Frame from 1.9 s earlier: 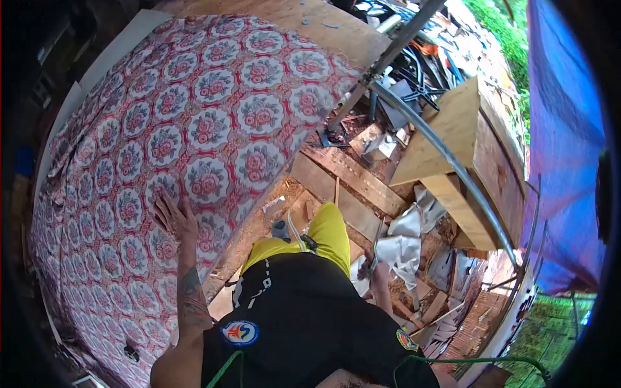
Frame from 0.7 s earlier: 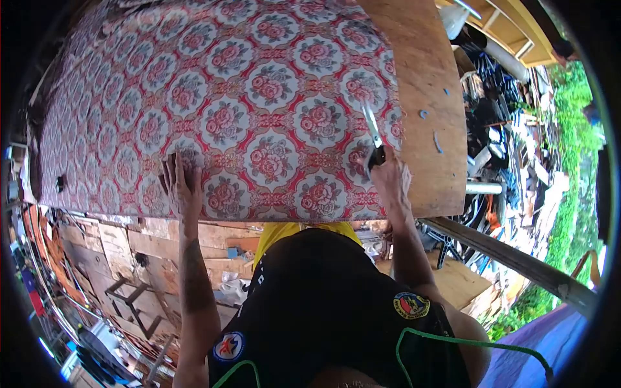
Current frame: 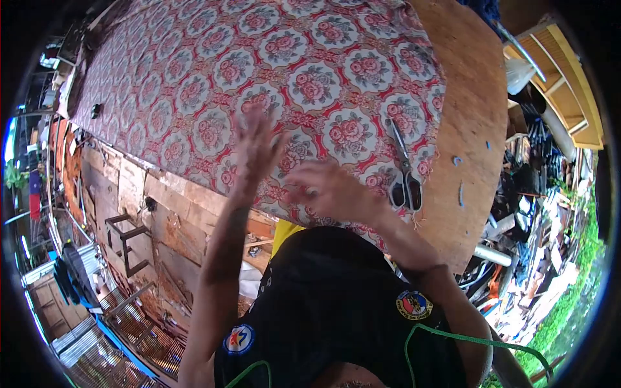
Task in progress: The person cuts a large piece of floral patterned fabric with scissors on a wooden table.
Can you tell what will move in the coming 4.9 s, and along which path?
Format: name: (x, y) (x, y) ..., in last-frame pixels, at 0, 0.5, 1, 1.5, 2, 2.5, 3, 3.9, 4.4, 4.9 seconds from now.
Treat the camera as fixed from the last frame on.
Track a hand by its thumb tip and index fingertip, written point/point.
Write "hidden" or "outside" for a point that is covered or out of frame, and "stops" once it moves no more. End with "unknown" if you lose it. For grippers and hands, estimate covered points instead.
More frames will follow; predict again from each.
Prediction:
left hand: (288, 134)/(273, 106) (323, 138)/(317, 113) (323, 138)/(317, 113) (322, 139)/(314, 115) (321, 139)/(312, 115) (319, 140)/(311, 116) (320, 140)/(311, 115) (318, 141)/(309, 117) (316, 142)/(305, 117) (318, 140)/(313, 115)
right hand: (288, 201)/(287, 181) (239, 240)/(243, 221) (228, 218)/(247, 204) (229, 205)/(254, 190) (222, 212)/(250, 199) (213, 232)/(241, 216) (217, 229)/(241, 211) (240, 203)/(248, 194) (411, 199)/(414, 186) (422, 163)/(407, 163)

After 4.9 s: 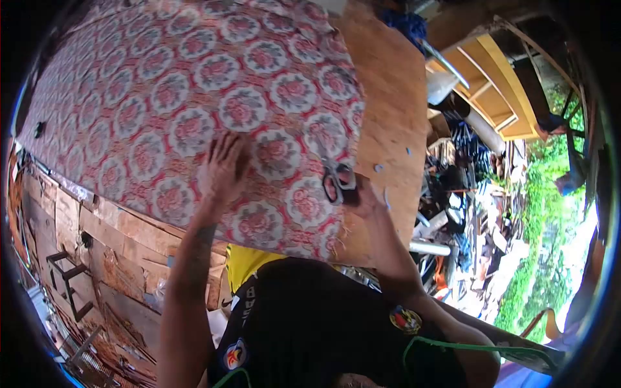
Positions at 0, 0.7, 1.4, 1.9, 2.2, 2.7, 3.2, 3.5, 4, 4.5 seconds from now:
large metal scissors: (332, 172) (406, 132) (395, 129) (386, 122) stops
red floral patterned fabric: (189, 102) (189, 102) (189, 102) (189, 102) (189, 102) (189, 102) (215, 110) (211, 110) stops
left hand: (247, 159)/(242, 136) (251, 156)/(250, 131) (257, 153)/(248, 132) (250, 156)/(240, 136) (252, 157)/(241, 137) (247, 160)/(237, 139) (371, 123)/(363, 108) (362, 115)/(362, 107) stops
right hand: (344, 172)/(330, 174) (410, 135)/(400, 139) (401, 132)/(397, 135) (396, 133)/(390, 125) (396, 132)/(390, 124) (396, 133)/(391, 127) (398, 130)/(393, 128) (396, 131)/(392, 129) (394, 125)/(390, 127) (391, 128)/(386, 125)

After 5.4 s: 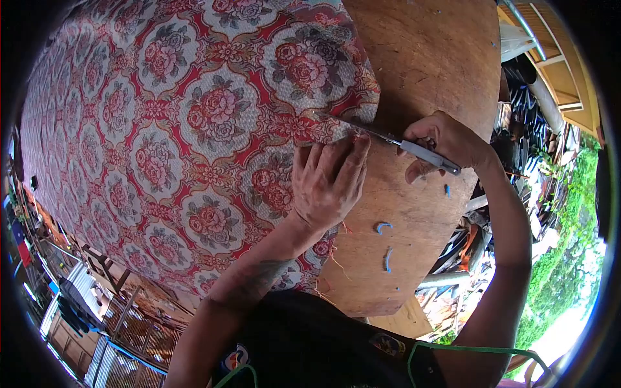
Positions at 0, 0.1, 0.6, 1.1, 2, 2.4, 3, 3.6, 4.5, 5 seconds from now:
large metal scissors: (395, 141) (395, 141) (381, 134) (370, 130) (358, 117) (355, 114) (357, 110) (338, 120) (295, 112) (247, 102)
left hand: (356, 154)/(364, 135) (356, 154)/(365, 136) (355, 159)/(367, 135) (355, 161)/(365, 134) (360, 159)/(365, 123) (367, 170)/(365, 123) (367, 153)/(360, 100) (381, 160)/(379, 110) (380, 170)/(369, 142) (386, 166)/(370, 128)
right hand: (408, 181)/(406, 154) (410, 181)/(409, 155) (398, 171)/(398, 148) (380, 165)/(383, 145) (375, 156)/(386, 130) (374, 154)/(391, 125) (379, 153)/(390, 112) (352, 154)/(348, 124) (308, 153)/(311, 125) (258, 144)/(266, 119)

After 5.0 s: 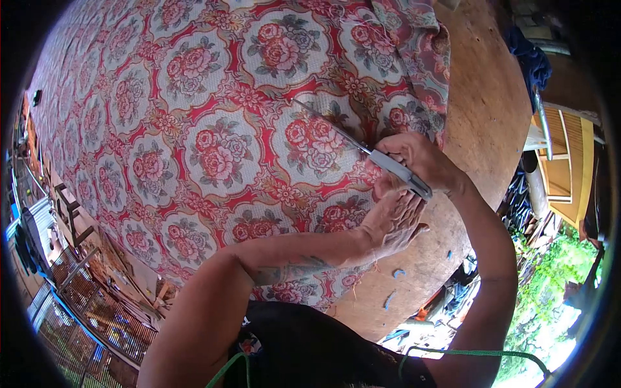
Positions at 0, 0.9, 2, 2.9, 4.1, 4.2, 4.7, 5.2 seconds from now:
large metal scissors: (369, 151) (372, 148) (345, 135) (308, 114) (291, 101) (288, 99) (282, 94) (252, 76)
red floral patterned fabric: (223, 102) (223, 95) (206, 91) (201, 93) (201, 92) (202, 91) (205, 93) (201, 87)
left hand: (423, 229)/(419, 196) (397, 199)/(404, 191) (409, 211)/(417, 181) (415, 211)/(420, 176) (376, 187)/(393, 159) (377, 190)/(392, 161) (378, 194)/(395, 167) (392, 188)/(408, 152)
right hand: (374, 195)/(373, 171) (380, 190)/(379, 168) (354, 173)/(346, 151) (312, 154)/(320, 139) (293, 137)/(302, 122) (290, 134)/(296, 120) (278, 126)/(293, 113) (248, 112)/(263, 98)

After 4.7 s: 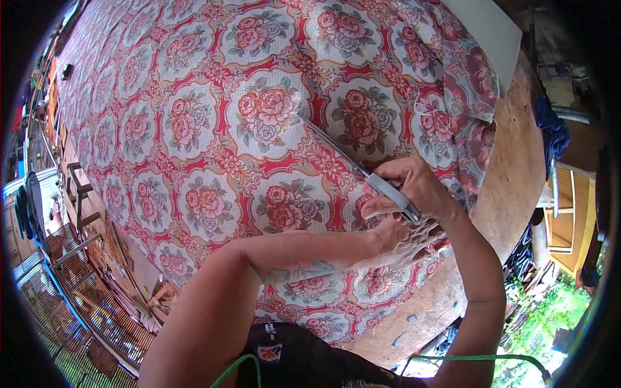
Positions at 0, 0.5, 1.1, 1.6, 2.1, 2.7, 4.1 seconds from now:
large metal scissors: (368, 176) (343, 151) (309, 121) (309, 121) (300, 122) (307, 121) (269, 90)
red floral patterned fabric: (259, 126) (262, 124) (261, 119) (260, 117) (226, 115) (225, 103) (223, 94)
left hand: (407, 251)/(425, 229) (424, 253)/(442, 224) (424, 252)/(441, 226) (423, 254)/(441, 228) (411, 225)/(438, 218) (361, 214)/(377, 176) (367, 222)/(391, 173)
right hand: (364, 209)/(371, 192) (338, 189)/(348, 173) (306, 150)/(314, 145) (307, 149)/(320, 145) (297, 154)/(315, 148) (300, 157)/(322, 145) (258, 119)/(274, 109)

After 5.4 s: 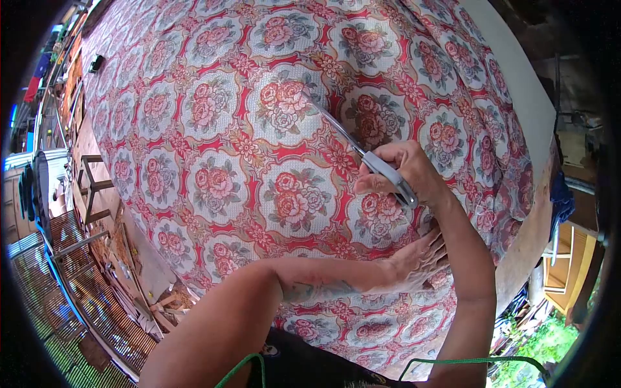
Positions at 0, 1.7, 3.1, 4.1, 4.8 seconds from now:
large metal scissors: (365, 155) (322, 122) (309, 105) (283, 75) (257, 54)
red floral patterned fabric: (301, 150) (282, 141) (269, 113) (262, 104) (264, 105)
left hand: (429, 288)/(455, 254) (368, 275)/(386, 264) (379, 222)/(391, 208) (380, 225)/(406, 185) (378, 226)/(406, 191)
right hand: (359, 186)/(367, 178) (316, 147)/(337, 149) (298, 129)/(313, 125) (267, 97)/(290, 98) (245, 71)/(264, 77)

